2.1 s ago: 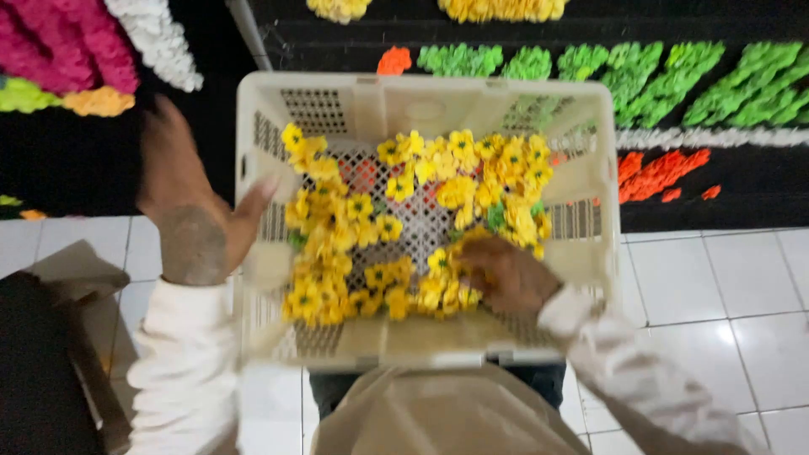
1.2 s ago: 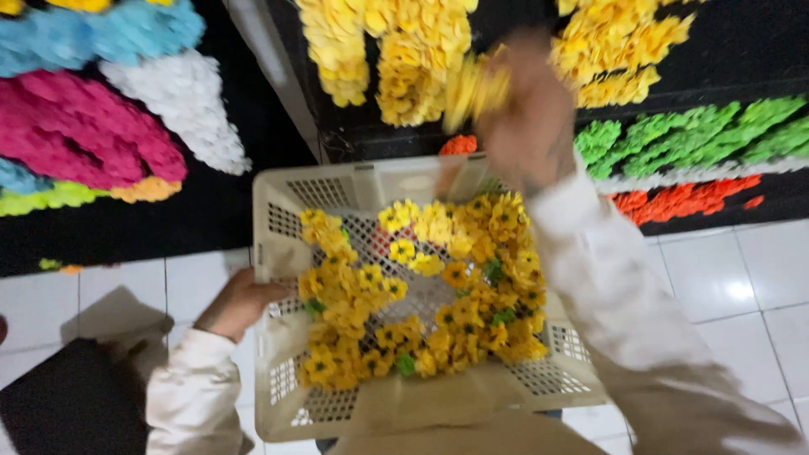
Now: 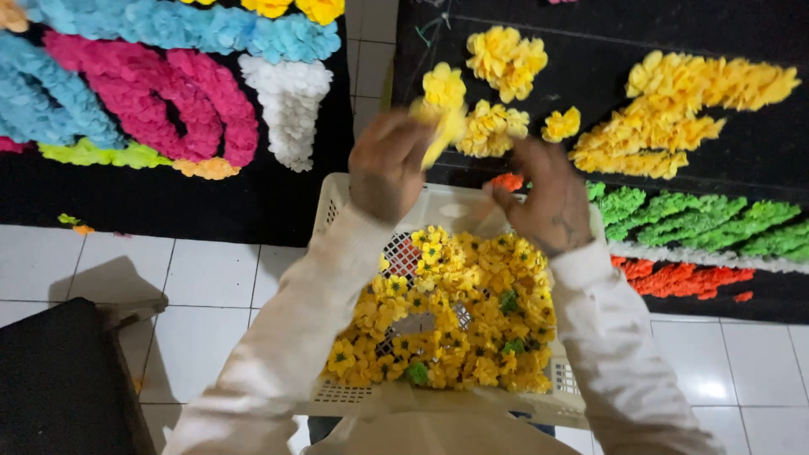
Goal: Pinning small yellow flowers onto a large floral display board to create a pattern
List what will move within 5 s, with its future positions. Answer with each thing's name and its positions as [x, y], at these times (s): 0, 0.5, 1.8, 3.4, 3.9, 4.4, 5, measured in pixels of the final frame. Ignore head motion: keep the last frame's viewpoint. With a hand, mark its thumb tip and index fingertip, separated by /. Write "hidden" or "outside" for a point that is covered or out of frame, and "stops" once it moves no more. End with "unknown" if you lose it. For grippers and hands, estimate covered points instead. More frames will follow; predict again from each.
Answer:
small bunch of yellow flowers: [442, 88] [448, 84] [436, 222] [410, 134] [424, 166] [421, 162] [424, 170]
yellow fabric flower: hidden hidden hidden [448, 122] [451, 97] [450, 93] [432, 100]
left hand: [431, 127]/[432, 135] [463, 104]/[436, 67] [430, 191]/[447, 198] [411, 138]/[403, 119] [425, 166]/[421, 154] [422, 167]/[418, 153] [433, 169]/[421, 153]
right hand: [490, 189]/[508, 134] [482, 145]/[485, 150] [477, 231]/[483, 201] [474, 114]/[466, 108] [483, 84]/[494, 86] [485, 74]/[513, 87] [438, 175]/[438, 150]

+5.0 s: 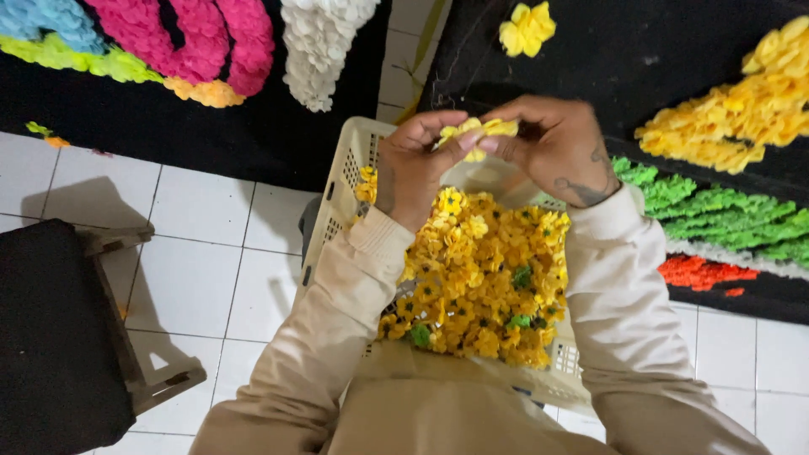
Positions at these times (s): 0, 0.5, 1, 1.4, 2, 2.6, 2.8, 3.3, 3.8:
small bunch of yellow flowers: [468, 134] [487, 130] [517, 73] [469, 130] [472, 132] [476, 130] [476, 128] [491, 131] hidden
yellow fabric flower: [498, 128] [504, 132] [557, 70] [525, 69] [511, 56] [540, 48] [535, 41] [534, 39] hidden
left hand: [478, 134]/[465, 112] [476, 122]/[469, 93] [515, 50]/[510, 45] [462, 126]/[458, 118] [465, 131]/[462, 120] [469, 134]/[461, 114] [469, 133]/[461, 114] [474, 135]/[471, 115] [470, 145]/[456, 120]
right hand: [480, 141]/[484, 111] [508, 117]/[506, 105] [554, 56]/[557, 52] [529, 64]/[536, 54] [538, 38]/[567, 77] [543, 44]/[545, 44] [544, 37]/[570, 43] [490, 132]/[498, 117] [544, 32]/[561, 30]

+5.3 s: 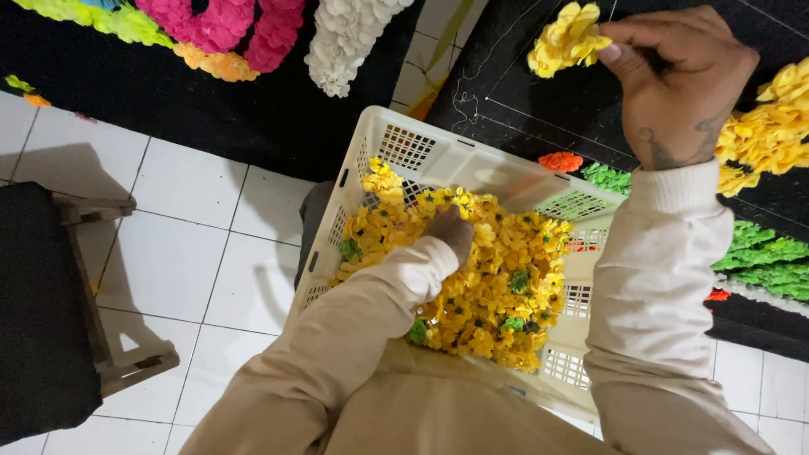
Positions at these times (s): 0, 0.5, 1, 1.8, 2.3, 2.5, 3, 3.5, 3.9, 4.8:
handful of yellow flowers: hidden [489, 204] [489, 170] [487, 163] [482, 157] [479, 159] [477, 157] [477, 155] [473, 157] [470, 144]
yellow fabric flower: hidden hidden hidden [564, 94] [602, 31] [601, 10] [590, 10] [580, 10] [580, 0] outside
left hand: [457, 251]/[460, 241] [492, 205]/[489, 186] [493, 164]/[502, 147] [498, 158]/[502, 141] [479, 152]/[485, 128] [478, 152]/[483, 128] [476, 148]/[478, 126] [477, 145]/[482, 125] [476, 150]/[479, 131] [468, 133]/[468, 122]
right hand: [590, 36]/[605, 28] [592, 16]/[610, 27] [579, 11]/[602, 24] [563, 88]/[574, 74] [606, 15]/[613, 11] outside/[611, 11] [586, 2]/[604, 8] [584, 1]/[602, 10] outside/[591, 2] outside/[617, 25]

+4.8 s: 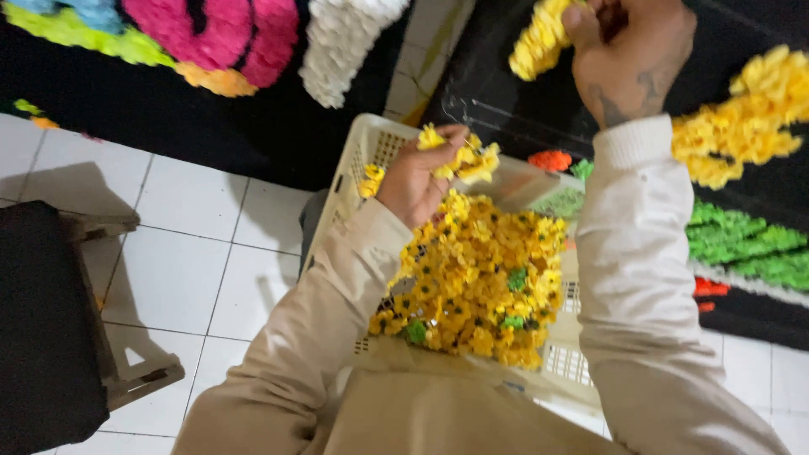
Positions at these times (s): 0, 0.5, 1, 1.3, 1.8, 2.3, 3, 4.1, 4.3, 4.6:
handful of yellow flowers: [461, 154] [449, 155] [459, 153] [480, 162] [471, 164] [463, 167] [440, 171] [441, 166] [434, 162] [435, 176]
yellow fabric flower: hidden [541, 107] [477, 145] [578, 71] [562, 23] [565, 3] hidden hidden hidden hidden
left hand: [459, 143]/[459, 133] [454, 145]/[454, 135] [463, 138]/[459, 133] [494, 152]/[488, 111] [500, 129]/[545, 44] [476, 166]/[471, 160] [454, 149]/[459, 138] [450, 152]/[450, 150] [437, 176]/[443, 145] [443, 167]/[448, 161]
right hand: [570, 11]/[595, 37] [546, 96]/[553, 82] [494, 149]/[495, 135] [588, 60]/[586, 45] [579, 15]/[586, 18] [567, 6]/[582, 9] [589, 18]/[593, 4] outside [526, 42]/[570, 40] [491, 135]/[493, 118]

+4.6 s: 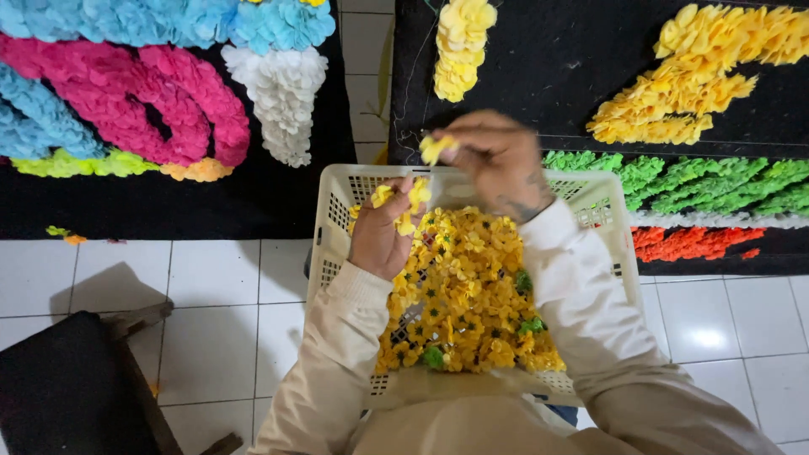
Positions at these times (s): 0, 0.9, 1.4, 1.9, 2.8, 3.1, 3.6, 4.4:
handful of yellow flowers: [402, 202] [402, 197] [400, 200] [396, 201] [401, 206] [403, 199] [412, 196] [427, 185]
yellow fabric flower: [437, 149] [488, 9] [489, 15] [489, 15] hidden hidden hidden hidden
yellow fabric flower: hidden hidden [414, 189] [509, 47] [502, 17] [502, 17] [502, 17] hidden
yellow fabric flower: hidden hidden hidden hidden [460, 122] [506, 96] [515, 80] [503, 12]
left hand: [406, 193]/[411, 185] [406, 184]/[406, 175] [395, 189]/[413, 184] [402, 186]/[400, 174] [386, 176]/[403, 179] [407, 182]/[407, 179] [413, 188]/[412, 178] [425, 184]/[421, 175]
right hand: [440, 153]/[436, 137] [487, 3]/[523, 35] [428, 180]/[426, 171] [523, 41]/[521, 35] [474, 123]/[470, 119] [518, 88]/[520, 86] [513, 78]/[513, 75] [498, 10]/[523, 43]

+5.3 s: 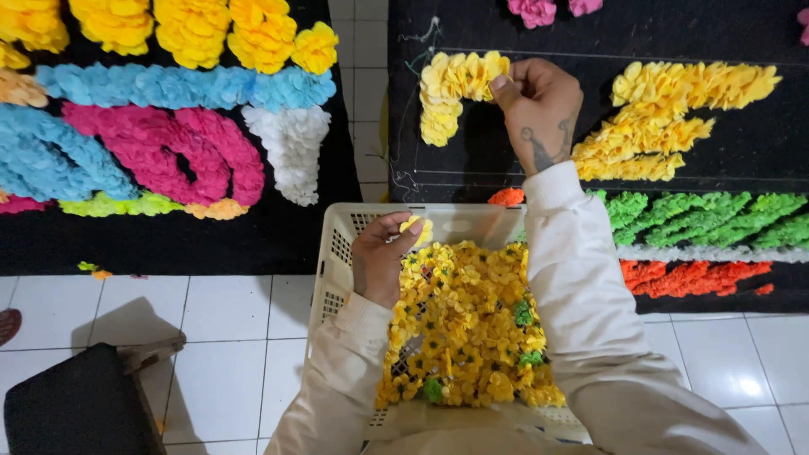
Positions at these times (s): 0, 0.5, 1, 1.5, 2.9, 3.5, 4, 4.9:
handful of yellow flowers: [416, 230] [442, 184] hidden hidden hidden hidden hidden hidden
small bunch of yellow flowers: hidden hidden hidden hidden hidden [424, 207] [410, 145] [461, 146]
left hand: [421, 226]/[411, 217] [441, 194]/[425, 169] [448, 147]/[475, 72] [458, 317]/[464, 284] [448, 164]/[476, 90] [435, 202]/[423, 188] [433, 128]/[418, 128] [468, 143]/[464, 129]
right hand: [498, 79]/[501, 91] [447, 188]/[446, 170] [491, 90]/[495, 82] [496, 78]/[507, 90] [492, 76]/[498, 79] [447, 196]/[450, 186] [517, 123]/[524, 113] [483, 133]/[486, 130]

